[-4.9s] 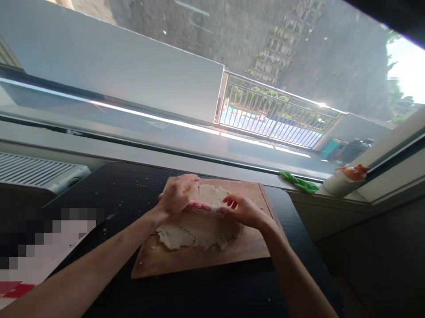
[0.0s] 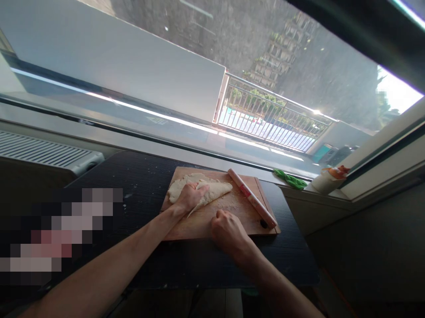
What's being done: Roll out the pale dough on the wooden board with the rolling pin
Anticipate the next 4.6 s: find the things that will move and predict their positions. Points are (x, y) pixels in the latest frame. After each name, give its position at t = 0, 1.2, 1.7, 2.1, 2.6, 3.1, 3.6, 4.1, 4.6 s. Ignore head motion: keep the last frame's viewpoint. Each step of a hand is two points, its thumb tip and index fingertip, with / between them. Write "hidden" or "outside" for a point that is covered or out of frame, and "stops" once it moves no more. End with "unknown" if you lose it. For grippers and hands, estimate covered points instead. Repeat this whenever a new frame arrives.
right hand: (215, 226)/(214, 228) (191, 212)/(188, 217) (192, 213)/(190, 218) (192, 212)/(190, 218) (192, 213)/(189, 218) (192, 212)/(189, 217) (193, 214)/(189, 217) (182, 217)/(181, 223) (192, 210)/(184, 209)

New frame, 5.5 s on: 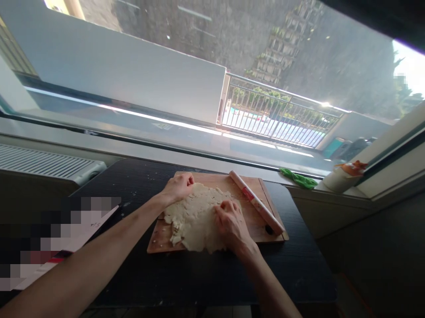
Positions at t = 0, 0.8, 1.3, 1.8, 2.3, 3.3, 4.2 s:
rolling pin with red label: (255, 201) (219, 201) (213, 200) (210, 204) (189, 218) (187, 215) (184, 218)
left hand: (191, 186)/(192, 185) (201, 188)/(203, 187) (198, 194)/(195, 196) (198, 190)/(196, 196) (164, 197)/(164, 201) (169, 203)/(174, 188) (172, 202)/(179, 187)
right hand: (219, 215)/(214, 210) (234, 210)/(231, 203) (231, 189)/(229, 197) (227, 190)/(227, 199) (205, 195)/(203, 201) (194, 202)/(199, 189) (190, 200)/(193, 187)

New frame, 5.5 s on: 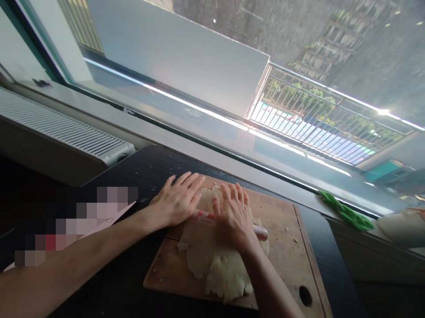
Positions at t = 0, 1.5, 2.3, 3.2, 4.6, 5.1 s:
rolling pin with red label: (212, 219) (196, 277) (198, 266) (198, 272) (256, 230) (258, 233)
left hand: (197, 198)/(203, 182) (165, 271)/(183, 239) (191, 253)/(198, 227) (209, 260)/(214, 234) (264, 209)/(264, 198) (270, 215)/(269, 207)
right hand: (216, 203)/(223, 189) (198, 295)/(210, 255) (231, 286)/(238, 253) (231, 302)/(242, 267) (283, 260)/(286, 243) (283, 262)/(290, 244)

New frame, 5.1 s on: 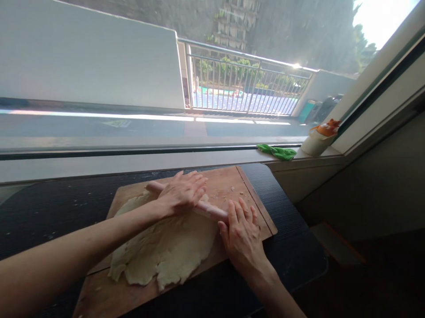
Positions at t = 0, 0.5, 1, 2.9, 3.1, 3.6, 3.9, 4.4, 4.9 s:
rolling pin with red label: (199, 208) (204, 207) (211, 203) (213, 209) (206, 232) (212, 211) (213, 224) (198, 222) (213, 218)
pale dough sheet: (166, 237) (166, 237) (166, 237) (165, 239) (161, 244) (166, 239) (163, 243) (168, 240) (159, 244)
left hand: (206, 186)/(209, 179) (208, 185)/(209, 176) (215, 178)/(214, 170) (144, 198)/(138, 206) (142, 194)/(132, 207) (141, 193)/(142, 204) (143, 194)/(146, 204) (148, 206)/(157, 202) (131, 217)/(138, 216)
right hand: (223, 218)/(228, 200) (226, 223)/(227, 207) (240, 228)/(238, 211) (175, 184)/(186, 176) (159, 207)/(170, 186) (174, 188)/(184, 175) (173, 191)/(179, 177) (185, 226)/(189, 223) (195, 211)/(198, 209)

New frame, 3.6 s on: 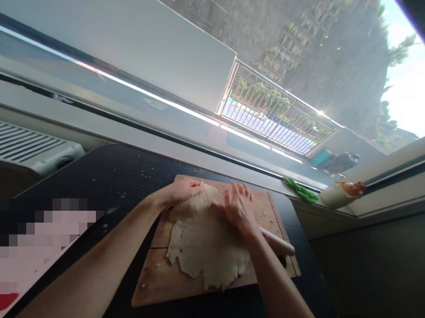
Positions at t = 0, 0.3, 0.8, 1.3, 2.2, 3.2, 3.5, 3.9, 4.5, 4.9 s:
rolling pin with red label: (254, 228) (255, 241) (248, 234) (259, 235) (262, 251) (258, 233) (257, 234) (248, 221) (247, 230) (247, 227)
pale dough sheet: (207, 237) (203, 240) (209, 241) (204, 244) (208, 251) stops
left hand: (207, 190)/(201, 198) (207, 190)/(202, 199) (210, 203)/(212, 201) (201, 208)/(198, 208) (207, 199)/(207, 201) (205, 201)/(203, 199) (200, 201)/(197, 203) (198, 193)/(202, 189) stops
right hand: (226, 194)/(232, 185) (226, 197)/(230, 185) (238, 234)/(236, 231) (247, 223)/(245, 222) (228, 207)/(227, 198) (229, 192)/(230, 190) (218, 203)/(222, 210) (219, 190)/(220, 181) (212, 194)/(213, 183) (211, 191)/(212, 183)

